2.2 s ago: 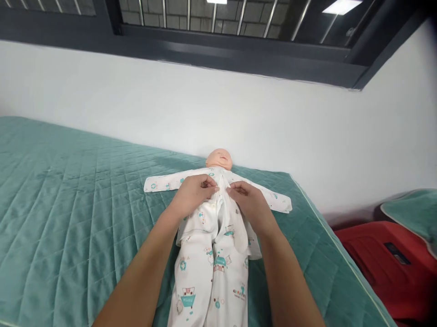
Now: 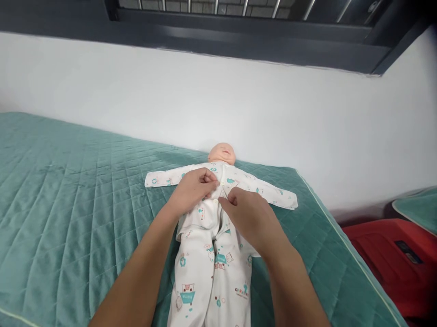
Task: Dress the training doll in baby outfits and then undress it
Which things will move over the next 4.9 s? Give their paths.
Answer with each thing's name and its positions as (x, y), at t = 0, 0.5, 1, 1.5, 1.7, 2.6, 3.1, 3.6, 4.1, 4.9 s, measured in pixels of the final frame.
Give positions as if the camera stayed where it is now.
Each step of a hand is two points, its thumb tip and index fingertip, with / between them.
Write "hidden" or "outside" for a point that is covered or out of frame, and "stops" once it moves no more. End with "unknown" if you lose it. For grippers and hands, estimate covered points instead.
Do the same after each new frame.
left hand: (219, 183)/(217, 185) (218, 204)/(217, 207) (225, 203)/(225, 201) (225, 203)/(220, 203) (225, 204)/(221, 204) (212, 207)/(220, 205) (209, 209)/(220, 205) (210, 208)/(216, 202) (209, 208)/(215, 200) (208, 173)/(210, 168)
right hand: (224, 198)/(237, 210) (228, 190)/(243, 207) (225, 186)/(232, 204) (222, 189)/(228, 206) (222, 189)/(227, 205) (223, 189)/(227, 199) (222, 187)/(227, 198) (222, 190)/(225, 201) (219, 185)/(223, 197) (237, 179)/(234, 175)

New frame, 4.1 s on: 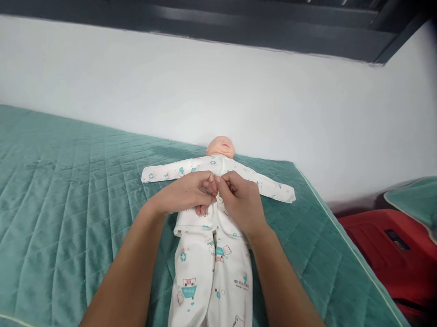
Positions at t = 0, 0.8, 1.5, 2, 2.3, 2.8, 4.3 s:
left hand: (209, 203)/(215, 194) (207, 167)/(209, 161) (233, 186)/(231, 159) (232, 180)/(227, 156) (230, 177)/(226, 158) (230, 177)/(228, 160) (217, 173)/(227, 169)
right hand: (219, 179)/(223, 191) (237, 172)/(234, 169) (225, 175)/(225, 161) (228, 169)/(224, 160) (227, 169)/(222, 160) (226, 169)/(219, 160) (229, 173)/(228, 164)

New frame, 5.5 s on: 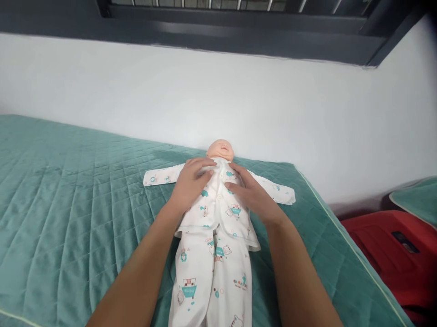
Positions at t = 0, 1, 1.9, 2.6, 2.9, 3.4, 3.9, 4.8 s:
left hand: (212, 171)/(218, 166) (196, 169)/(198, 161) (153, 185)/(153, 171) (141, 181)/(146, 169) (140, 181)/(145, 170) (144, 185)/(149, 173) (143, 192)/(143, 180) outside
right hand: (227, 182)/(228, 164) (238, 178)/(237, 168) (286, 201)/(287, 193) (282, 201)/(282, 192) (280, 202)/(283, 192) (284, 201)/(287, 194) (284, 212)/(296, 202) outside

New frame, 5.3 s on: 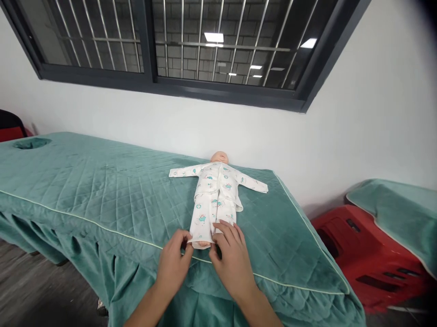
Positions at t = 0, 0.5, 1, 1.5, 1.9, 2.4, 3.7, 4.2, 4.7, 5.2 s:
white printed baby shirt: (218, 182) (218, 182) (218, 182) (218, 182) (218, 182) (218, 182) (218, 182) (218, 180) (221, 172) (221, 177)
white printed baby pants: (214, 218) (215, 217) (215, 216) (216, 215) (215, 218) (214, 219) (215, 222) (215, 222) (217, 209) (218, 211)
baby training doll: (217, 192) (217, 192) (217, 192) (217, 192) (217, 192) (217, 192) (217, 192) (218, 192) (220, 183) (220, 186)
left hand: (192, 240)/(193, 240) (206, 251)/(215, 237) (214, 237)/(218, 235) (213, 238)/(216, 239) (209, 243)/(213, 243) (201, 245)/(203, 233) (191, 210)/(193, 204) (206, 174)/(208, 177) (210, 167)/(211, 169) (191, 164)/(195, 165)
right hand: (216, 243)/(211, 243) (237, 254)/(231, 235) (232, 245)/(230, 244) (235, 249)/(234, 249) (235, 253)/(233, 254) (224, 248)/(221, 231) (237, 226)/(237, 217) (234, 179)/(232, 181) unknown

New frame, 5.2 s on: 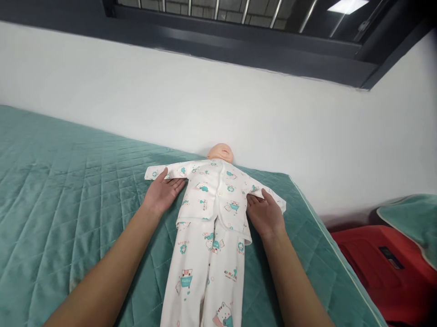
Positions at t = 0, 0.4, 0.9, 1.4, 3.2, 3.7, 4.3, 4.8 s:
left hand: (169, 168)/(177, 169) (151, 171)/(151, 168) unknown
right hand: (260, 189)/(255, 188) (285, 197)/(283, 191) (285, 197)/(289, 192) (273, 200)/(282, 191) unknown

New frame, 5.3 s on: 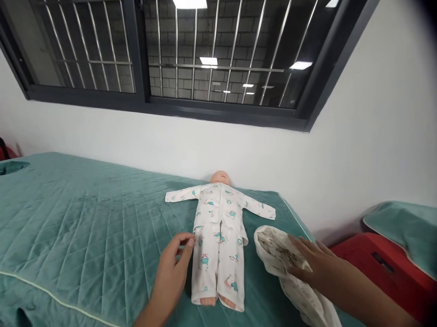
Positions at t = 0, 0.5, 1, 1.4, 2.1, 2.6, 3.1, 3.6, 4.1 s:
crumpled cream baby garment: (287, 268) (284, 241) stops
left hand: (193, 239)/(197, 239) (218, 186)/(220, 185) (219, 190)/(220, 186) (219, 190)/(221, 186) (219, 190)/(222, 185) (219, 192)/(224, 186) (218, 190)/(221, 187) (218, 190)/(222, 186) (219, 192)/(224, 190)
right hand: (286, 261)/(286, 235) (232, 192)/(233, 187) (224, 194)/(225, 187) (224, 192)/(224, 185) stops

